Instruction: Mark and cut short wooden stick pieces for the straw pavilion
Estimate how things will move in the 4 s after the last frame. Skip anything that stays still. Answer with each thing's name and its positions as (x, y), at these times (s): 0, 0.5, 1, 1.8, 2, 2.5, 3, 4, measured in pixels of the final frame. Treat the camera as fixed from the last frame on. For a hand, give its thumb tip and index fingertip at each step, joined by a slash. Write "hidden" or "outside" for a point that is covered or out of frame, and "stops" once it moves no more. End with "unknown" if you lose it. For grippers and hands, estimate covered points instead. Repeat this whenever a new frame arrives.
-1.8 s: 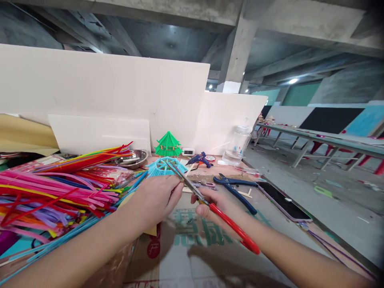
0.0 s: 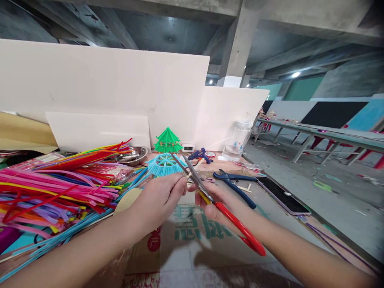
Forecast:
scissors with red and yellow handles: (211, 200) (213, 208) (215, 210) (214, 212) (214, 207) (222, 190) (204, 209) (205, 211)
thin wooden stick: (193, 170) (199, 174) (197, 172) (197, 180) (189, 185) (186, 176) (187, 178) (242, 178)
left hand: (186, 180)/(182, 197) (186, 186)/(183, 200) (186, 183)/(178, 198) (188, 195)/(186, 202) (187, 191)/(182, 200) (186, 182)/(187, 188) (188, 182)/(191, 189) (183, 194)/(185, 195)
right hand: (202, 211)/(192, 199) (202, 219)/(191, 199) (204, 222)/(194, 199) (198, 222)/(199, 212) (197, 215)/(203, 215) (211, 194)/(212, 192) (210, 219)/(198, 201) (243, 174)/(242, 179)

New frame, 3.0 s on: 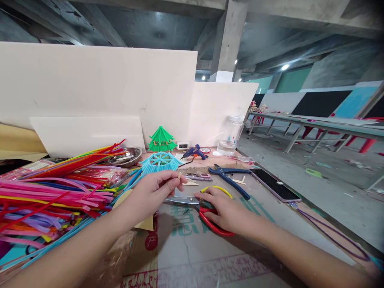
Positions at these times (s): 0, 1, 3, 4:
scissors with red and yellow handles: (200, 204) (200, 206) (198, 204) (227, 171)
thin wooden stick: (180, 175) (235, 172) hidden hidden
left hand: (181, 179)/(184, 186) (178, 191)/(181, 192) (178, 191)/(186, 190) (190, 182)/(193, 183)
right hand: (206, 213)/(194, 197) (236, 167)/(236, 172) (217, 210)/(194, 198) (228, 174)/(217, 171)

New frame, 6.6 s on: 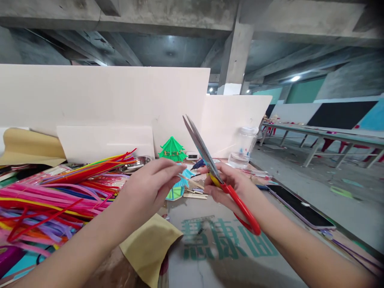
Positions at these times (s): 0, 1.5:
scissors with red and yellow handles: (220, 181) (228, 220)
thin wooden stick: (192, 182) (170, 151)
left hand: (178, 178)/(186, 167) (171, 167)/(162, 180)
right hand: (202, 189)/(202, 174) (220, 233)/(213, 210)

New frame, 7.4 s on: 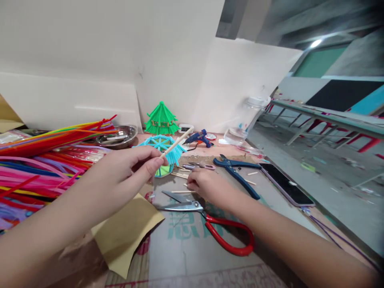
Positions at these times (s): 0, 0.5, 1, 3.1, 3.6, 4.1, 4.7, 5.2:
scissors with red and yellow handles: (204, 210) (204, 210) (204, 210) (204, 210) (204, 210) (203, 207) (224, 205) (216, 225)
thin wooden stick: hidden (175, 140) (175, 140) (178, 168) (175, 153) (180, 155) (189, 154) (206, 177)
right hand: (190, 186)/(190, 189) (195, 171)/(191, 173) (193, 174)/(190, 176) (219, 195)/(212, 189) (227, 206)/(203, 197) (225, 213)/(199, 197) (217, 228)/(207, 196) (226, 265)/(193, 202)

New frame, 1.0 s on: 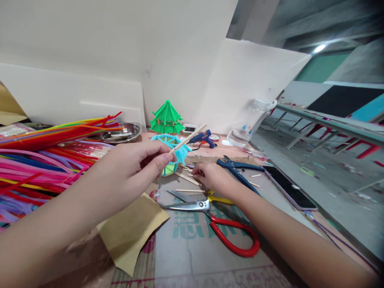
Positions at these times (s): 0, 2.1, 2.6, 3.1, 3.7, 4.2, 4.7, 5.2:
scissors with red and yellow handles: (209, 209) (209, 209) (209, 209) (208, 207) (235, 206) (228, 226) (227, 225) (232, 230)
thin wooden stick: (187, 140) (193, 168) (190, 153) (195, 155) (204, 154) (219, 178) stops
left hand: (174, 159)/(168, 167) (203, 189)/(194, 195) (194, 173)/(185, 175) (196, 177)/(188, 179) (195, 172)/(190, 177) (198, 193)/(199, 199) (198, 193)/(198, 200) (199, 196)/(198, 203)
right hand: (197, 174)/(194, 176) (225, 196)/(218, 190) (232, 207)/(208, 198) (230, 214)/(204, 198) (228, 229)/(216, 197) (242, 267)/(202, 203) (243, 264)/(202, 204) (232, 259)/(203, 211)

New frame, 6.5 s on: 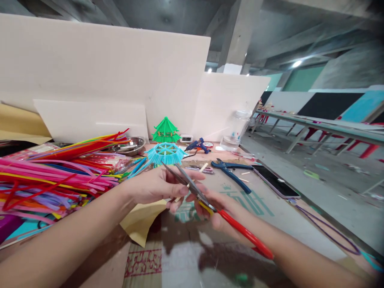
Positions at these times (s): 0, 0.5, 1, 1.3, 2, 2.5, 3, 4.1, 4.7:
scissors with red and yellow handles: (211, 206) (192, 178) (197, 187) (200, 192) (197, 190) (198, 191) (215, 162) (189, 200) (187, 199)
thin wooden stick: (192, 182) (173, 169) (174, 174) (170, 176) (171, 177) (170, 172) (151, 163) (186, 195) (185, 192)
left hand: (189, 192)/(203, 178) (173, 165)/(183, 153) (177, 174)/(190, 163) (173, 172)/(188, 161) (174, 178)/(190, 167) (170, 170)/(182, 159) (154, 160)/(170, 142) (193, 203)/(202, 203) (185, 194)/(192, 181)
right hand: (209, 223)/(188, 203) (193, 182)/(176, 183) (200, 197)/(176, 190) (193, 202)/(178, 192) (195, 200)/(175, 191) (184, 203)/(186, 198) (207, 167)/(199, 166) (196, 192)/(189, 195) (235, 168)/(230, 165)

